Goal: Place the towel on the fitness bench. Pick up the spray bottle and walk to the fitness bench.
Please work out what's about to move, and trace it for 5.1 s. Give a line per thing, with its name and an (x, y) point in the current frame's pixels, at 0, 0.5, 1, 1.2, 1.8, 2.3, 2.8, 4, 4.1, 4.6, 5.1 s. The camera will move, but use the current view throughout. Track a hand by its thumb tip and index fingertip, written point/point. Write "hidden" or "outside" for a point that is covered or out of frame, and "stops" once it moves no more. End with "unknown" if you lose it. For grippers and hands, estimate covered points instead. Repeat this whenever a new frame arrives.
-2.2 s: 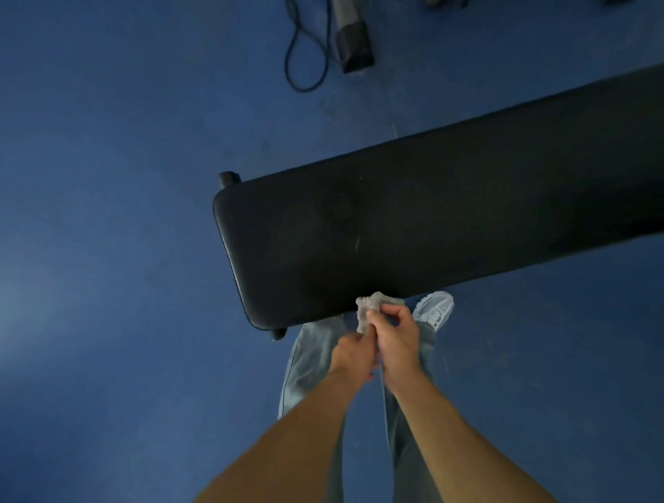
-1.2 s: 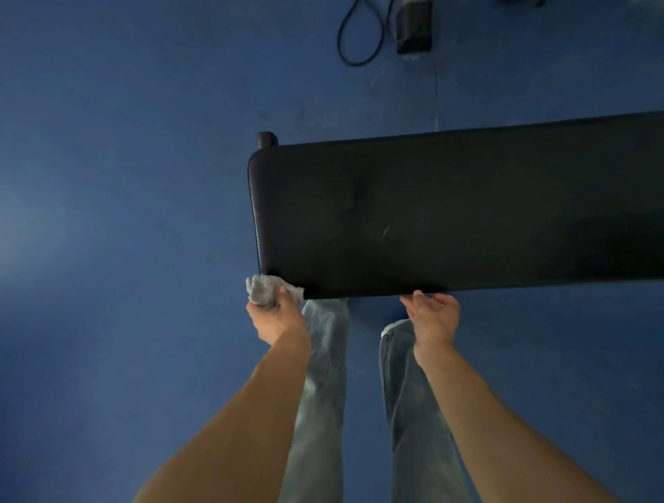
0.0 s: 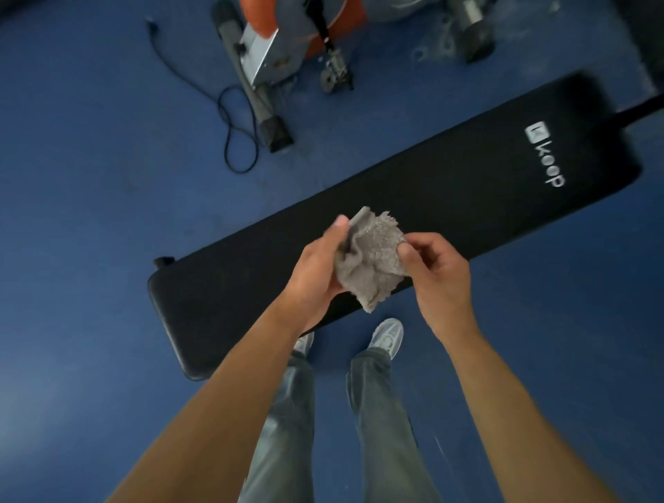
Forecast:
small gray towel: (370, 256) (514, 187) outside outside outside outside stops
left hand: (349, 226)/(374, 243) (515, 145)/(528, 161) (575, 80)/(576, 82) (620, 74)/(628, 79) (656, 119)/outside outside outside outside outside outside outside
right hand: (402, 246)/(399, 241) (551, 203)/(565, 191) outside outside outside outside outside outside outside outside outside

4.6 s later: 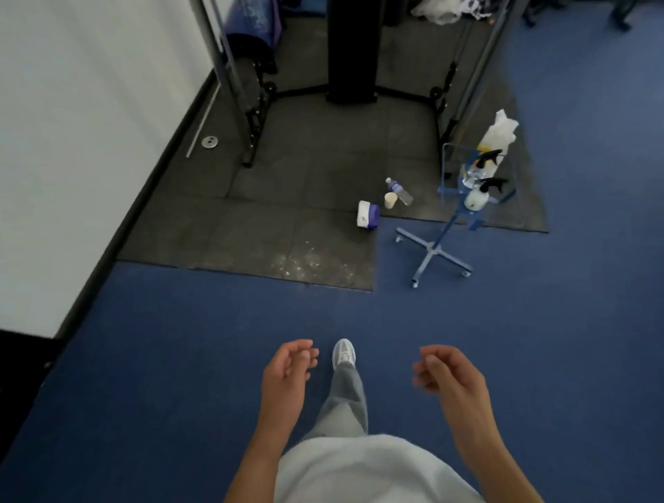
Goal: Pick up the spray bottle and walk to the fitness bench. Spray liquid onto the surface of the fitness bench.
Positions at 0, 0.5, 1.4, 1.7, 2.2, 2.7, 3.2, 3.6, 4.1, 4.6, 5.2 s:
clear spray bottle with black trigger: (477, 171) (477, 171) (476, 169) (478, 167) (450, 134) (447, 175) (395, 383) outside outside outside outside
left hand: (304, 355)/(313, 347) (403, 201)/(411, 197) (451, 153)/(457, 147) (437, 148)/(443, 143) (463, 136)/(441, 123) (471, 174)/(435, 169) (436, 357)/(389, 396) outside outside outside outside
right hand: (432, 362)/(421, 358) (493, 209)/(486, 204) (485, 150)/(493, 158) (487, 151)/(490, 152) (470, 102)/(461, 94) (458, 103)/(436, 129) (390, 416)/(361, 429) outside outside outside outside

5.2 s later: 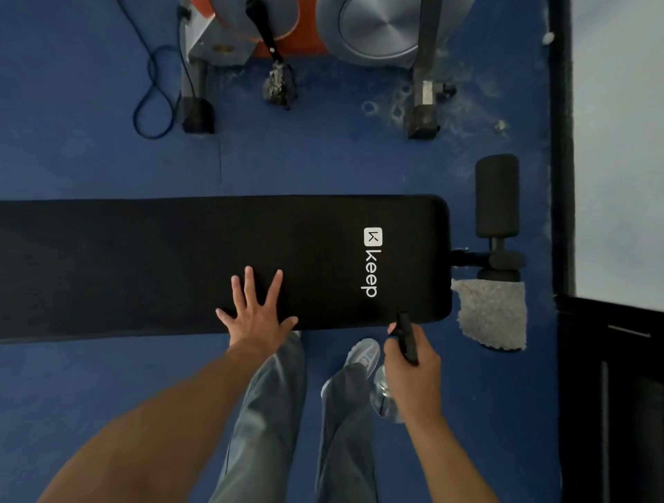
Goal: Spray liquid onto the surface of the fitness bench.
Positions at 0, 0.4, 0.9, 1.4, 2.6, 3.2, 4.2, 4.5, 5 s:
clear spray bottle with black trigger: (392, 382) (387, 380) (349, 376) (311, 370) (135, 377) (12, 367) outside outside (147, 484)
left hand: (296, 317)/(275, 270) (295, 316)/(266, 270) (220, 308)/(164, 273) (211, 307)/(162, 275) (60, 326)/outside outside outside outside (81, 402)/(115, 370)
right hand: (390, 342)/(384, 337) (385, 340)/(383, 347) (343, 336)/(336, 336) (301, 332)/(296, 335) (126, 337)/(128, 354) (1, 329)/(2, 342) outside outside (173, 431)/(170, 401)

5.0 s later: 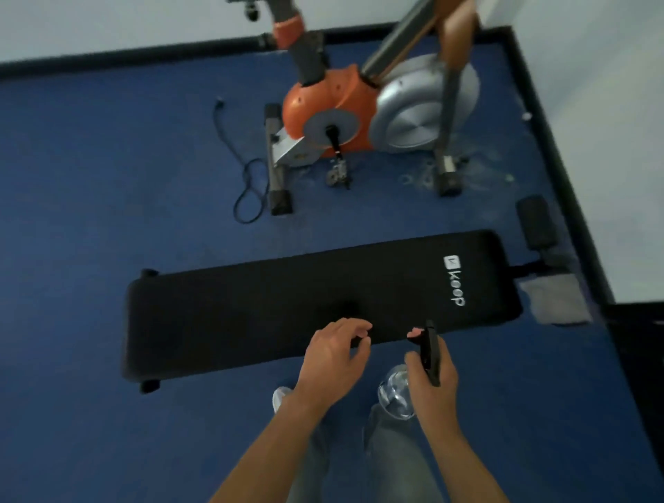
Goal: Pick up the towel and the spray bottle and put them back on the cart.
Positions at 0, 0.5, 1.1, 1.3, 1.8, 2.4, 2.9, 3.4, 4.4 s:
small gray towel: (556, 299) (556, 299) (560, 301) (581, 298) outside outside outside hidden hidden
clear spray bottle with black trigger: (407, 383) (602, 409) (641, 374) (655, 376) outside outside outside hidden hidden
left hand: (366, 339)/(369, 327) (540, 302)/(528, 292) (576, 288)/(534, 284) (584, 291)/(564, 297) outside outside unknown
right hand: (411, 354)/(410, 334) (610, 382)/(619, 366) (652, 360)/(663, 351) outside outside outside outside unknown

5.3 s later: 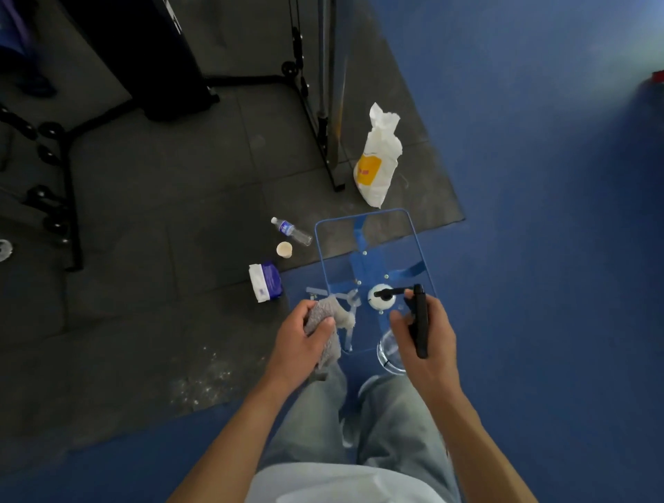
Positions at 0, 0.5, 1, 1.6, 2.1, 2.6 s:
small gray towel: (331, 324) (339, 252) (314, 263) (312, 266) (308, 261) (316, 265)
clear spray bottle with black trigger: (400, 343) (387, 247) (378, 243) (368, 252) (365, 253) (372, 253)
left hand: (331, 318)/(329, 317) (335, 246)/(333, 247) (309, 255)/(299, 253) (324, 265)/(299, 259) (305, 256)/(290, 248) (311, 266)/(298, 266)
right hand: (394, 314)/(403, 299) (379, 230)/(383, 221) (365, 236)/(379, 220) (369, 263)/(374, 240) (376, 258)/(378, 254) (386, 257)/(387, 254)

